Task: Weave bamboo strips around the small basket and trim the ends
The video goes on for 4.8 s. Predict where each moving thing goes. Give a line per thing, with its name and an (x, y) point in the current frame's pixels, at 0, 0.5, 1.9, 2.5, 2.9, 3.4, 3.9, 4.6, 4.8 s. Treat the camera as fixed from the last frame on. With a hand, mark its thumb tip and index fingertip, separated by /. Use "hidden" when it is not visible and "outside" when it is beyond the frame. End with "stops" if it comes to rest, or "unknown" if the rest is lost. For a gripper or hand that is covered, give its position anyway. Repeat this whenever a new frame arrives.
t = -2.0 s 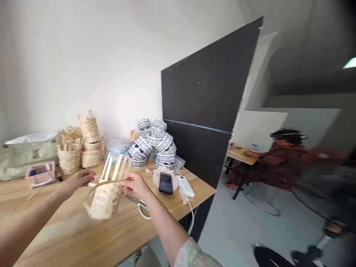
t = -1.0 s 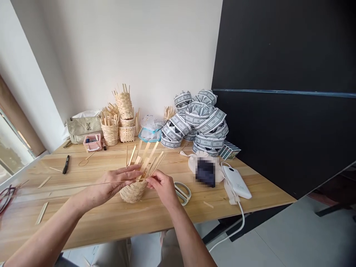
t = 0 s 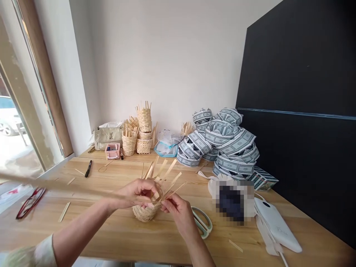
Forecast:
long thin bamboo strip: (78, 190) (78, 198) (107, 202) (86, 198) (82, 209) (84, 220) (94, 230) (89, 240) (99, 248)
left hand: (158, 205)/(156, 204) (151, 201)/(148, 213) (130, 204)/(130, 208) (134, 205)/(133, 208) (133, 207)/(135, 210) (132, 210)/(139, 205) (134, 212)/(139, 208) (148, 209)/(145, 200) (148, 210)/(144, 193)
right hand: (162, 197)/(163, 203) (159, 198)/(160, 205) (153, 205)/(155, 208) (153, 204)/(153, 208) (154, 206)/(155, 209) (159, 202)/(159, 207) (169, 205)/(165, 202) (158, 210)/(149, 204) (157, 210)/(151, 212)

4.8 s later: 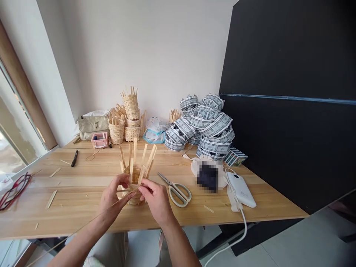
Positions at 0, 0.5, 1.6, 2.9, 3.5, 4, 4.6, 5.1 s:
long thin bamboo strip: (86, 224) (79, 238) (106, 203) (65, 180) (64, 194) (66, 192) (90, 204) (58, 231)
left hand: (133, 189)/(129, 175) (124, 188)/(129, 176) (113, 195)/(121, 188) (120, 182)/(116, 164) (122, 185)/(119, 174) (123, 186)/(121, 184) (126, 188)/(121, 185) (113, 189)/(118, 182)
right hand: (141, 188)/(135, 190) (135, 193)/(136, 198) (133, 189)/(134, 196) (137, 186)/(135, 193) (142, 184)/(140, 181) (140, 184)/(140, 187) (135, 187)/(127, 184) (134, 185)/(131, 192)

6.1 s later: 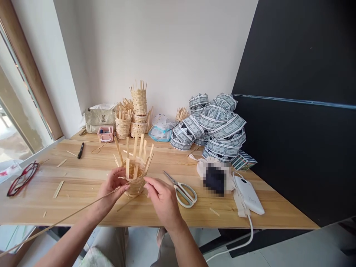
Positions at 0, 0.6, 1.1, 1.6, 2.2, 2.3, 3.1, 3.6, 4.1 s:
long thin bamboo strip: (70, 217) (65, 222) (73, 228) (70, 210) (88, 162) (80, 165) (82, 174) (81, 178) (80, 173)
left hand: (130, 184)/(125, 169) (126, 183)/(127, 181) (119, 176)/(127, 180) (116, 179)/(122, 175) (124, 182)/(124, 173) (122, 176)/(123, 176) (125, 172)/(124, 173) (129, 174)/(129, 174) (119, 175)/(122, 177)
right hand: (149, 183)/(141, 179) (130, 187)/(133, 189) (124, 188)/(131, 190) (128, 182)/(136, 189) (135, 179)/(138, 183) (135, 180)/(138, 183) (146, 175)/(153, 164) (141, 174)/(146, 162) (149, 175)/(148, 162)

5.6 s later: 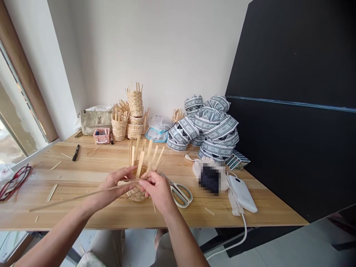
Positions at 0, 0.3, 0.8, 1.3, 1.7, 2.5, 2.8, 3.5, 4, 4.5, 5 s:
long thin bamboo strip: (86, 195) (81, 192) (84, 207) (107, 198) (92, 168) (94, 172) (96, 172) (99, 176) (96, 188) (95, 195) (107, 216)
left hand: (133, 185)/(138, 167) (129, 179)/(135, 173) (132, 191)/(131, 185) (116, 178)/(123, 179) (116, 192)/(124, 187) (125, 178)/(123, 179) (126, 178)/(124, 180) (123, 177)/(125, 180) (127, 185)/(132, 186) (129, 185)/(134, 184) (134, 199)/(142, 195)
right hand: (141, 180)/(140, 181) (139, 186)/(137, 190) (134, 190)/(135, 194) (134, 189)/(133, 195) (136, 185)/(137, 194) (139, 185)/(137, 191) (141, 182)/(140, 191) (153, 189)/(147, 178) (153, 173)/(152, 167) (158, 180)/(155, 176) (146, 186)/(144, 187)

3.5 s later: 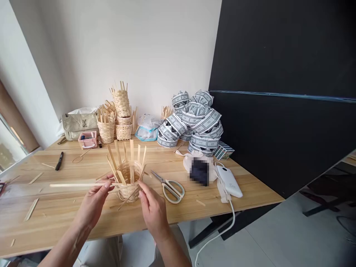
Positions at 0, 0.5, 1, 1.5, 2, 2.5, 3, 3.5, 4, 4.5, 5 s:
small woven bamboo basket: (128, 184) (130, 184) (129, 184) (131, 185) (130, 183) (132, 181) (135, 177) (132, 178) (133, 177) (133, 174) (134, 173)
long thin bamboo strip: (83, 185) (82, 197) (81, 205) (95, 225) (93, 224) (98, 219) (93, 226) (110, 166) (104, 171) (101, 173) (105, 171)
left hand: (111, 182)/(114, 184) (117, 189)/(122, 189) (119, 189)/(124, 187) (124, 203)/(133, 197) (119, 184)/(120, 180) (125, 182)/(127, 174) (123, 175)/(122, 184) (121, 180)/(122, 177) (121, 174)/(118, 177) (120, 170)/(119, 175) (124, 169)/(125, 174)
right hand: (143, 190)/(137, 179) (142, 174)/(141, 167) (148, 180)/(145, 176) (137, 187)/(134, 189) (134, 191)/(136, 191) (136, 187)/(134, 188) (131, 190)/(135, 196) (134, 181)/(134, 188) (135, 181)/(135, 187) (146, 175)/(149, 166) (140, 171)/(142, 161)

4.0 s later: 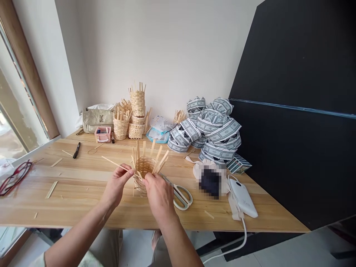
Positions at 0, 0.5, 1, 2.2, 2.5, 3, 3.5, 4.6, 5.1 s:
small woven bamboo basket: (144, 175) (144, 173) (145, 171) (138, 182) (136, 182) (130, 180) (128, 179) (120, 166) (127, 165)
long thin bamboo strip: (118, 165) (115, 167) (118, 165) (122, 168) (121, 166) (114, 161) (116, 167) (84, 171) (88, 177)
white-handled scissors: (180, 196) (180, 196) (180, 196) (180, 196) (180, 196) (180, 196) (180, 196) (173, 190) (177, 194)
left hand: (134, 170)/(131, 173) (133, 167)/(131, 171) (136, 166)/(136, 171) (142, 171)/(135, 168) (140, 171)/(136, 167) (133, 167)/(128, 165) (133, 171)/(129, 170) (111, 158)/(105, 165) (115, 158)/(108, 167)
right hand: (145, 179)/(145, 185) (156, 176)/(159, 167) (150, 171)/(153, 161) (152, 167)/(148, 163) (149, 166)/(145, 164) (149, 165)/(144, 166) (139, 169)/(138, 172) (180, 193)/(176, 192) (177, 201)/(175, 200)

